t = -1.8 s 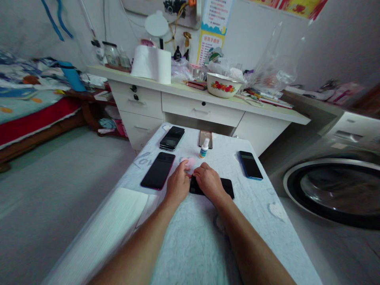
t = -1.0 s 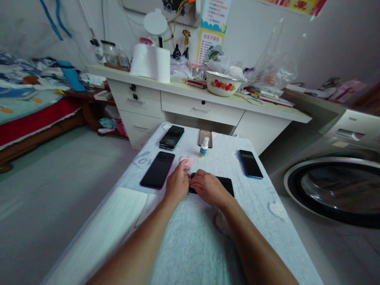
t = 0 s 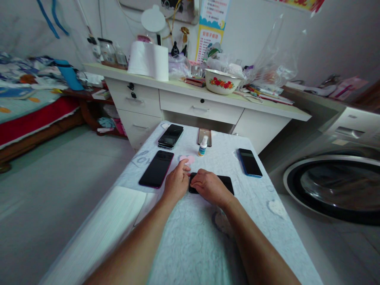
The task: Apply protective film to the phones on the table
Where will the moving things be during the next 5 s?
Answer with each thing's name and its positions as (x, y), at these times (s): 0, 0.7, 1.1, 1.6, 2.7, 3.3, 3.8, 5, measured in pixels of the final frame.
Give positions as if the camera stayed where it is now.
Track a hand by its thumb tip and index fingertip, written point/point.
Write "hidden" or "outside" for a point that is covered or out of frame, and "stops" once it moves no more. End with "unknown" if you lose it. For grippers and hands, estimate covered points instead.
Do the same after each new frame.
left hand: (184, 176)/(189, 162) (184, 176)/(190, 162) (184, 175)/(189, 162) (184, 176)/(189, 161) (184, 177)/(190, 162) (184, 179)/(191, 163) (190, 192)/(196, 164) (195, 192)/(197, 166)
right hand: (195, 185)/(192, 189) (194, 183)/(191, 187) (194, 188)/(190, 192) (193, 177)/(190, 178) (195, 181)/(191, 184) (195, 183)/(193, 187) (201, 173)/(199, 175) (199, 186)/(194, 187)

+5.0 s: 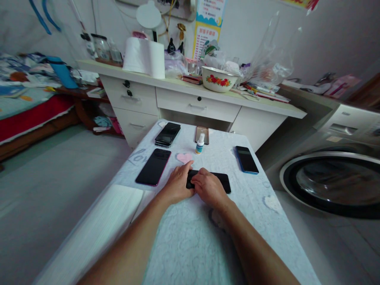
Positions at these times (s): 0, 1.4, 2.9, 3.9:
right hand: (196, 183)/(191, 184) (199, 174)/(196, 175) (196, 181)/(192, 182) (196, 180)/(193, 182)

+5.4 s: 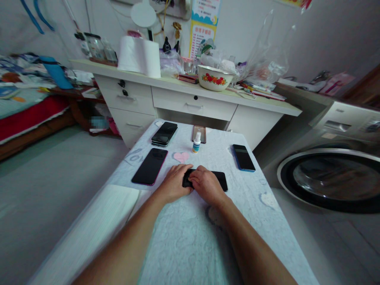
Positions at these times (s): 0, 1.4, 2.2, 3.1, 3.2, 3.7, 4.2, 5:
right hand: (192, 179)/(189, 181) (194, 182)/(189, 184) (198, 175)/(195, 176) (193, 178)/(191, 181) (194, 176)/(192, 178) (197, 171)/(195, 173) (196, 174)/(194, 176) (195, 174)/(193, 175)

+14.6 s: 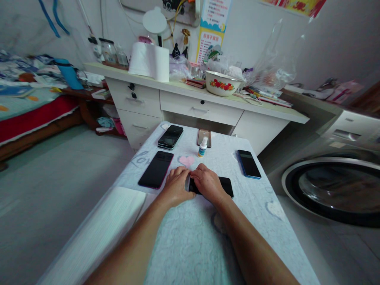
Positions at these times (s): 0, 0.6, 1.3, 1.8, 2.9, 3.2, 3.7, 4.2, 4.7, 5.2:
right hand: (195, 177)/(190, 177) (194, 177)/(190, 178) (194, 188)/(188, 190) (198, 190)/(192, 192) (200, 176)/(197, 176) (198, 175)/(195, 176) (198, 175)/(196, 175) (197, 175)/(195, 176) (210, 176)/(207, 178) (205, 174)/(203, 176)

